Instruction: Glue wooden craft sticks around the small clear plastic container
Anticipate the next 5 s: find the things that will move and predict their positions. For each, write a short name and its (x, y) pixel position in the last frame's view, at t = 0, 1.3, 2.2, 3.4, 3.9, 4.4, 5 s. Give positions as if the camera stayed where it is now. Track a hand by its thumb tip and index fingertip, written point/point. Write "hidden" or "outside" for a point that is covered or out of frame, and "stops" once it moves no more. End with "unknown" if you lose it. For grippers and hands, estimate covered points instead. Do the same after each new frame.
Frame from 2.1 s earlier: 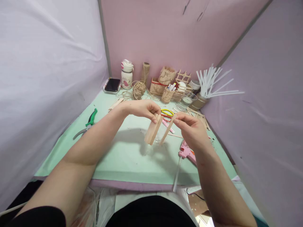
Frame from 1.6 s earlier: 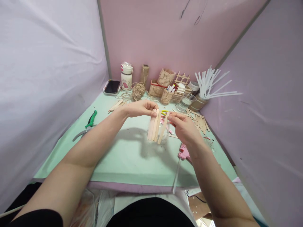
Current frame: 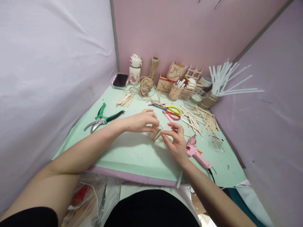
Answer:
right hand: (163, 134)/(161, 133) (164, 133)/(164, 131) (162, 144)/(160, 146) (160, 145)/(158, 144) (160, 146)/(158, 137) stops

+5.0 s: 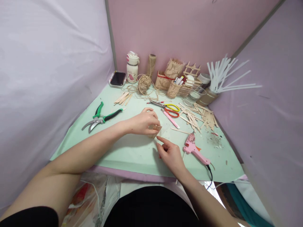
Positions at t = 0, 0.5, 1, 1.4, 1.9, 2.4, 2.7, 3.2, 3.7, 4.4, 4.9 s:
clear plastic container with glued craft sticks: (156, 132) (156, 131) (157, 121) (163, 123) (162, 126) (162, 127) (163, 127) (165, 127) (165, 129) (166, 127) (161, 130)
left hand: (158, 131)/(156, 133) (157, 132)/(158, 130) (158, 117)/(152, 116) (161, 123)/(157, 119) (160, 128)/(163, 122) (163, 130)/(163, 125) (163, 131)/(163, 126) (162, 129)/(164, 125) (164, 130)/(164, 125) (163, 126)/(163, 122) (164, 123)/(166, 126)
right hand: (158, 143)/(155, 137) (160, 137)/(167, 125) (169, 132)/(175, 118) (174, 129)/(178, 130) (173, 131)/(176, 133) (173, 132)/(175, 133) (173, 133)/(176, 134) (180, 132)/(179, 131) (178, 133)/(179, 135) (183, 131)/(180, 129) (174, 132)/(170, 131)

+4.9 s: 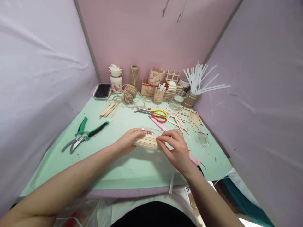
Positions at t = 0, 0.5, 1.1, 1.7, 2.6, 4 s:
left hand: (149, 133)/(153, 134) (149, 130)/(153, 136) (140, 141)/(147, 142) (140, 144)/(146, 129) (141, 144)/(147, 130) (145, 147)/(147, 128)
right hand: (160, 140)/(156, 139) (159, 141)/(156, 141) (150, 151)/(146, 148) (148, 152)/(144, 147) (151, 138)/(147, 133) (151, 145)/(148, 146)

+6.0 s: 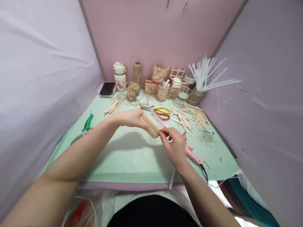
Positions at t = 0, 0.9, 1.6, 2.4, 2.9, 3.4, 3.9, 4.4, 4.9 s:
clear plastic container with glued craft sticks: (151, 123) (152, 130) (151, 129) (154, 126) (155, 127) (155, 126) (155, 127) (145, 133) (144, 133)
right hand: (161, 132)/(159, 133) (164, 134)/(165, 139) (165, 134)/(161, 132) (160, 135)/(157, 134) (161, 135)/(157, 135) (167, 137)/(163, 135) (168, 135)/(165, 133) (158, 135)/(156, 136) (156, 134)/(157, 122)

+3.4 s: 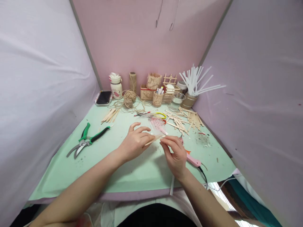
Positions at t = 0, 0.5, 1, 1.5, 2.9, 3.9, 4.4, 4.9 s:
clear plastic container with glued craft sticks: (152, 132) (152, 132) (143, 140) (142, 139) (133, 142) stops
left hand: (152, 139)/(155, 139) (150, 141)/(153, 139) (136, 136)/(138, 140) (133, 149)/(133, 124) (134, 135)/(139, 131) (136, 134)/(140, 135) (136, 134)/(140, 135) (135, 135)/(142, 131)
right hand: (163, 143)/(160, 141) (165, 140)/(162, 138) (155, 141)/(154, 142) (153, 140)/(153, 128) (138, 136)/(139, 137) stops

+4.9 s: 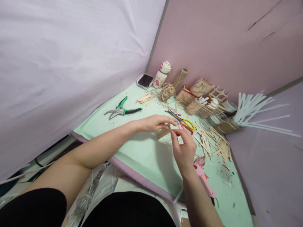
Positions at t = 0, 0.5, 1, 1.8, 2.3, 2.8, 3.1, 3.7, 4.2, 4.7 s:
clear plastic container with glued craft sticks: (164, 134) (166, 134) (168, 138) (165, 134) (164, 133) (163, 132) (167, 136) (179, 125) (181, 128) (182, 131)
left hand: (168, 128)/(178, 128) (164, 129)/(178, 120) (173, 136)/(177, 121) (168, 127)/(175, 121) (168, 126)/(174, 121) (157, 136)/(169, 121) (159, 142)/(170, 127) (173, 128)/(174, 113) (175, 133)/(175, 119) (175, 137)/(177, 121)
right hand: (173, 132)/(172, 133) (190, 130)/(191, 124) (180, 137)/(184, 126) (162, 135)/(165, 136) (165, 135)/(164, 141) (167, 138)/(167, 142) (175, 142)/(174, 143) (188, 134)/(186, 131) (198, 130)/(193, 131) (197, 131)/(192, 135)

